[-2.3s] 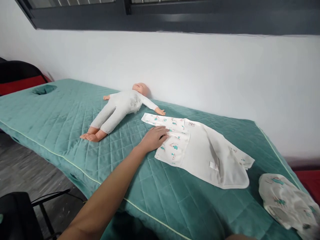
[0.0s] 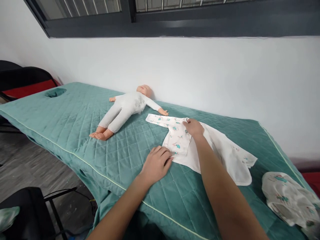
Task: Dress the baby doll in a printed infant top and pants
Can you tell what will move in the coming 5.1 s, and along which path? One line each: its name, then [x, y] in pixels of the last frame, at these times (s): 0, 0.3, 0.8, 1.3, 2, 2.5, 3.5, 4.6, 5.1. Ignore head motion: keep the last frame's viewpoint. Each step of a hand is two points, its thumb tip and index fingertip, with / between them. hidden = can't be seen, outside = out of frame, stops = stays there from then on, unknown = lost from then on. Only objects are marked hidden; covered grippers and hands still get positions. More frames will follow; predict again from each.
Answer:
printed long-sleeved infant top: [200, 147] [200, 148] [195, 146] [196, 143] [191, 146] [192, 145] [189, 143] [204, 151] [204, 151]
left hand: [172, 157]/[172, 158] [173, 157]/[174, 157] [156, 138]/[156, 138] [173, 151]/[179, 150] [183, 158]/[181, 160] [182, 150]/[183, 145] [185, 129]/[182, 123] [125, 131]/[131, 121] [113, 103]/[119, 106]
right hand: [184, 122]/[186, 124] [187, 121]/[187, 122] [183, 121]/[183, 116] [175, 129]/[176, 122] [227, 141]/[230, 145] [195, 138]/[197, 130] [196, 139]/[200, 132] [157, 178]/[154, 160] [147, 93]/[157, 91]

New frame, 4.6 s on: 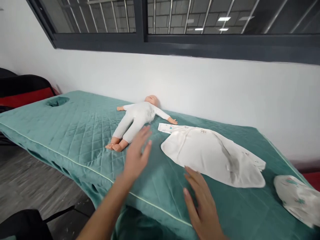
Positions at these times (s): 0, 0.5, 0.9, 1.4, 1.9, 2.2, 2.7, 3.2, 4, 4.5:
baby doll with white cloth body: [139, 114] [140, 114] [147, 113] [198, 132] [208, 141] [207, 144] [205, 146] [217, 152] [219, 155] [217, 153]
printed long-sleeved infant top: [205, 153] [205, 153] [205, 153] [205, 153] [205, 153] [201, 160] [198, 157] [190, 153] [190, 154] [186, 153]
left hand: [151, 143]/[154, 133] [127, 115]/[130, 116] [138, 109]/[144, 112] [194, 130]/[194, 128] [202, 138]/[204, 142] [188, 134]/[190, 138] [183, 135]/[183, 133] [180, 129]/[180, 131] [175, 127]/[176, 128] [184, 130]/[185, 132]
right hand: [185, 189]/[182, 171] [157, 104]/[165, 102] unknown

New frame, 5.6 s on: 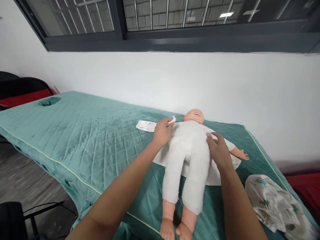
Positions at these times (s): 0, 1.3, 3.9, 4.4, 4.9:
baby doll with white cloth body: [190, 143] [180, 143] [174, 140] [176, 141] [176, 146]
printed long-sleeved infant top: [184, 148] [174, 140] hidden [181, 138] [186, 139]
left hand: [172, 122]/[173, 123] [169, 154]/[166, 160] [220, 148]/[209, 145] [209, 143]/[209, 145] [199, 136]/[200, 134]
right hand: [206, 133]/[209, 133] [191, 135]/[195, 131] unknown

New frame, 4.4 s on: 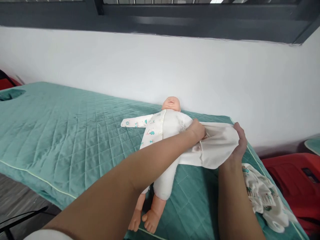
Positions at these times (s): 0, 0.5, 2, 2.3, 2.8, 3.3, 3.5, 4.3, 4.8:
baby doll with white cloth body: [166, 135] [166, 140] [163, 147] [163, 147] [163, 147] [163, 147] [163, 147] [168, 137] [169, 138]
left hand: [199, 135]/[198, 138] [189, 129]/[189, 127] [143, 145]/[148, 143] [141, 155]/[146, 148] [142, 153]/[144, 152] [138, 157]/[137, 157] [136, 153]/[136, 150] [157, 116]/[164, 117] [141, 112]/[144, 112]
right hand: [234, 122]/[228, 125] [197, 128]/[195, 119] [176, 155]/[182, 139] [180, 161]/[181, 152] [191, 166]/[188, 163] [194, 154]/[194, 151] [194, 146]/[194, 144] [184, 122]/[180, 123] [195, 122]/[192, 129]

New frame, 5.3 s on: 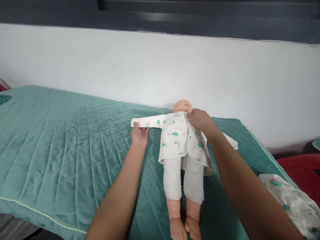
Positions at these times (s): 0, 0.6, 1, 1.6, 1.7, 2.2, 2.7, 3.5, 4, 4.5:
baby doll with white cloth body: [183, 148] [183, 148] [183, 149] [192, 157] stops
printed long-sleeved infant top: [185, 137] [184, 138] [183, 138] [185, 137] [185, 137] [187, 136] [187, 135] [188, 144] stops
printed infant pants: [293, 203] [293, 203] [293, 203] [293, 203] [293, 203] [293, 203] [293, 203] [293, 203] [291, 204] [289, 209]
left hand: [135, 121]/[139, 118] [135, 122]/[139, 118] [136, 122]/[140, 118] [133, 123]/[128, 120] [137, 123]/[131, 119] [176, 154]/[178, 144] [173, 151]/[175, 146] [143, 145]/[140, 151] [142, 151]/[137, 156] [163, 199]/[161, 191]
right hand: [188, 114]/[190, 117] [180, 112]/[184, 114] [184, 113]/[184, 116] [191, 125]/[192, 119] [196, 132]/[196, 124] [195, 163]/[197, 146] [202, 157]/[201, 157] [237, 168]/[236, 175] [270, 214]/[265, 199] [278, 211]/[295, 216]

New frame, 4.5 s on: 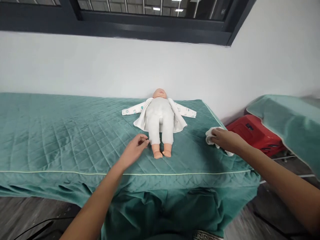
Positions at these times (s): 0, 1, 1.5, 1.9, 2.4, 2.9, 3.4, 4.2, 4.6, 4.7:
printed infant pants: [219, 139] [167, 122] [164, 146] [169, 130] [162, 155] [161, 139] [162, 141] [162, 151] [161, 158] [162, 157]

